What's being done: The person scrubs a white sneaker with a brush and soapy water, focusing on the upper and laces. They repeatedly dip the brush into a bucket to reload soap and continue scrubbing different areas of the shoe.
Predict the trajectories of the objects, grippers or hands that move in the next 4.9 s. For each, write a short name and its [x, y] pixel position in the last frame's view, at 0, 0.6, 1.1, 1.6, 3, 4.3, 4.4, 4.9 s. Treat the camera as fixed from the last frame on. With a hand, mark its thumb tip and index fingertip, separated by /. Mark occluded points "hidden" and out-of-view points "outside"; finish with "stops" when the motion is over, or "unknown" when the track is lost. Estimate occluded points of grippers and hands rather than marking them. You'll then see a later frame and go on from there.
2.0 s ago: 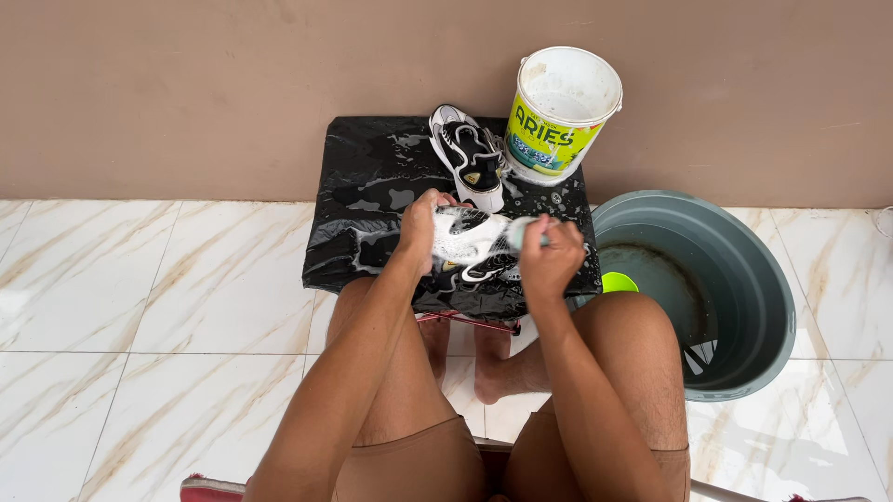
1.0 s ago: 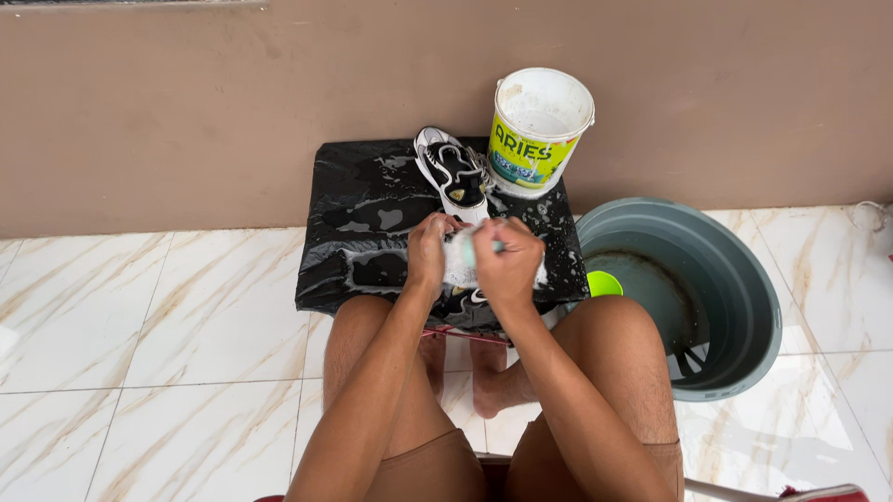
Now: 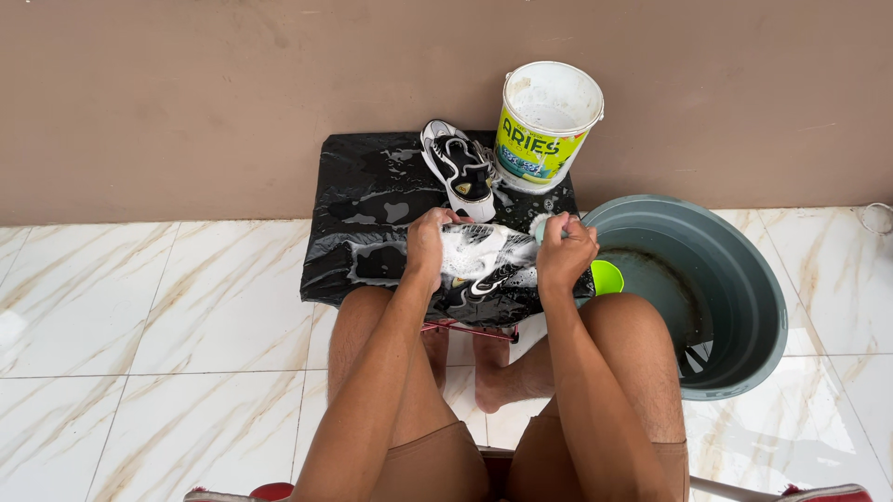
pale blue scrub brush: [546, 230] [527, 235] [488, 235] [522, 230] [525, 227] [502, 234] [528, 235] [463, 251]
right hand: [564, 216]/[556, 239] [548, 222]/[528, 241] [474, 233]/[482, 245] [527, 221]/[528, 231] [528, 225]/[527, 233] [492, 223]/[496, 238] [526, 223]/[528, 239] [446, 241]/[456, 248]

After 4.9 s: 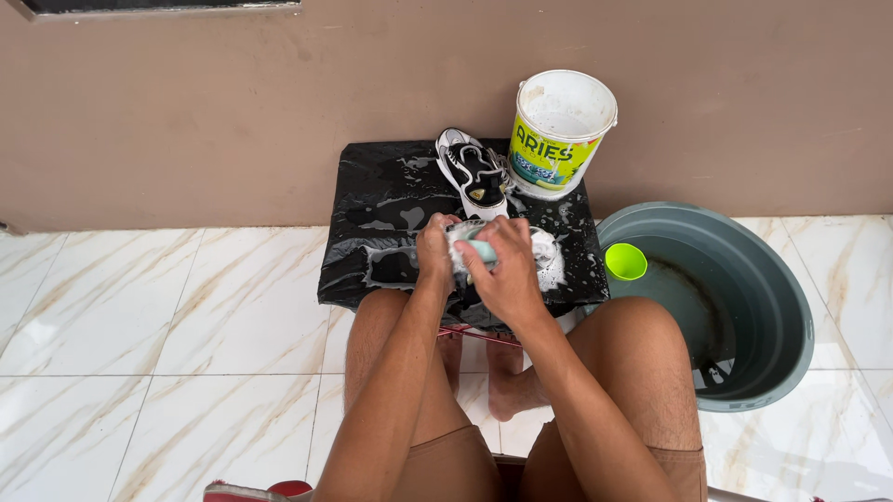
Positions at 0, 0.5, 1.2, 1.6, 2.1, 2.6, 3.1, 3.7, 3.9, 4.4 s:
black and white sneaker: [481, 265] [494, 261] [482, 254] [486, 251] [488, 247] [500, 253] [502, 256] [487, 254] [505, 257] [475, 250]
pale blue scrub brush: [474, 251] [535, 233] [502, 239] [511, 237] [476, 260] [541, 234] [536, 237] [504, 245] [559, 234] [495, 241]
right hand: [458, 241]/[468, 249] [530, 218]/[533, 238] [493, 222]/[498, 243] [503, 220]/[507, 244] [460, 248]/[471, 271] [546, 216]/[539, 238] [535, 224]/[528, 243] [501, 224]/[499, 252] [567, 216]/[568, 239] [489, 218]/[488, 247]

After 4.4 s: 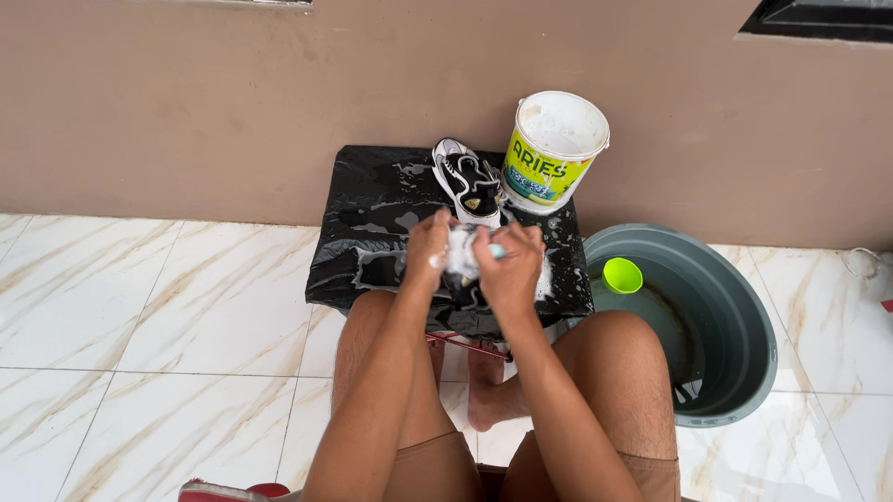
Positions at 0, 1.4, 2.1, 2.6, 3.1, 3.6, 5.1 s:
black and white sneaker: [466, 259] [455, 284] [471, 274] [452, 276] [479, 279] stops
pale blue scrub brush: [487, 251] [481, 267] [504, 261] [470, 257] [519, 261] [530, 260] [510, 255]
left hand: [456, 216]/[470, 229] [459, 283]/[451, 259] [478, 284]/[459, 243] [473, 288]/[465, 248] [474, 296]/[467, 263] [470, 293]/[466, 262] [474, 297]/[467, 256]
right hand: [483, 229]/[480, 257] [472, 258]/[474, 276] [504, 244]/[501, 265] [461, 245]/[462, 262] [527, 246]/[524, 254] [537, 244]/[531, 254] [515, 238]/[513, 247]

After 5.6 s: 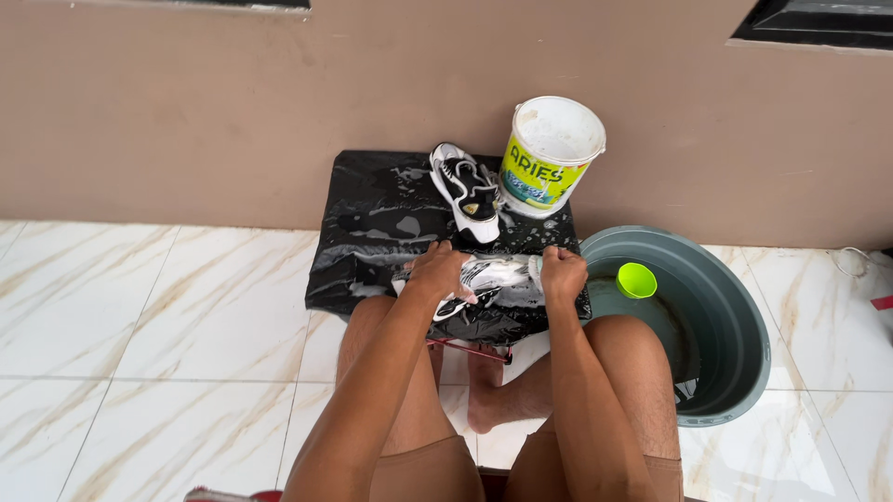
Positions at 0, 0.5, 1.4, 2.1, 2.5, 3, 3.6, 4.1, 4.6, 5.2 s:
black and white sneaker: [491, 280] [475, 281] [482, 279] [456, 291] [482, 279] [454, 284] [471, 272] [467, 282] [463, 286] [485, 271]
pale blue scrub brush: [541, 265] [491, 257] [511, 254] [460, 256] [529, 259] [467, 266] [499, 265] [477, 263] [471, 262] [527, 267]
right hand: [554, 251]/[549, 257] [485, 250]/[483, 259] [503, 244]/[501, 257] [461, 244]/[460, 253] [544, 246]/[538, 251] [473, 248]/[466, 268] [504, 249]/[497, 268] [475, 257]/[483, 265] [456, 270]/[461, 274] [520, 255]/[523, 265]

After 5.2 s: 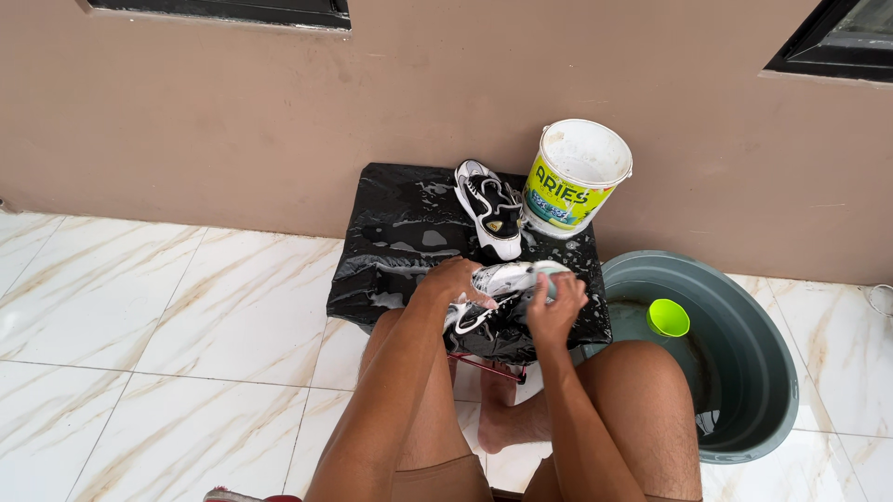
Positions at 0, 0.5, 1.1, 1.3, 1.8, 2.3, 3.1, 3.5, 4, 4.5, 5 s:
black and white sneaker: [502, 287] [503, 289] [481, 297] [500, 287] [474, 304] [504, 291] [504, 294] [475, 307] [471, 302] [504, 290] [503, 288]
pale blue scrub brush: [546, 286] [556, 269] [498, 277] [539, 269] [488, 284] [553, 273] [534, 268] [484, 279] [480, 284] [548, 270] [544, 271]
right hand: [539, 274]/[542, 284] [564, 260]/[552, 277] [492, 272]/[498, 284] [530, 258]/[535, 265] [478, 282]/[490, 292] [560, 259]/[563, 271] [540, 253]/[542, 267] [480, 268]/[484, 287] [472, 276]/[476, 293] [553, 258]/[549, 267] [555, 258]/[549, 269]

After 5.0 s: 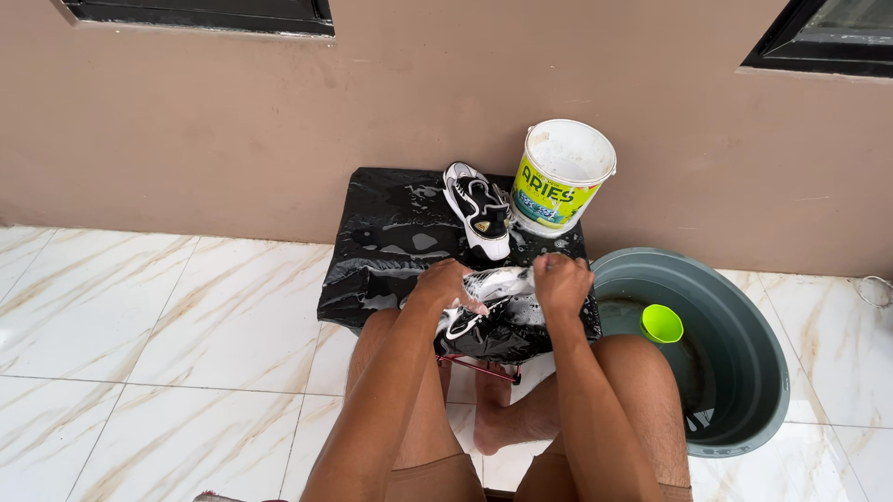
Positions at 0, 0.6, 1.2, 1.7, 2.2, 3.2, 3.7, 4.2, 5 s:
black and white sneaker: [497, 290] [483, 292] [473, 295] [491, 286] stops
pale blue scrub brush: [537, 272] [509, 274] [484, 280] [528, 270] [540, 267] [520, 269] [541, 271] [520, 276] [538, 269]
right hand: [547, 259]/[541, 270] [509, 260]/[506, 280] [476, 265]/[483, 286] [534, 255]/[526, 277] [549, 252]/[538, 271] [522, 253]/[516, 275] [561, 257]/[551, 277] [526, 261]/[514, 281] [556, 255]/[547, 272]

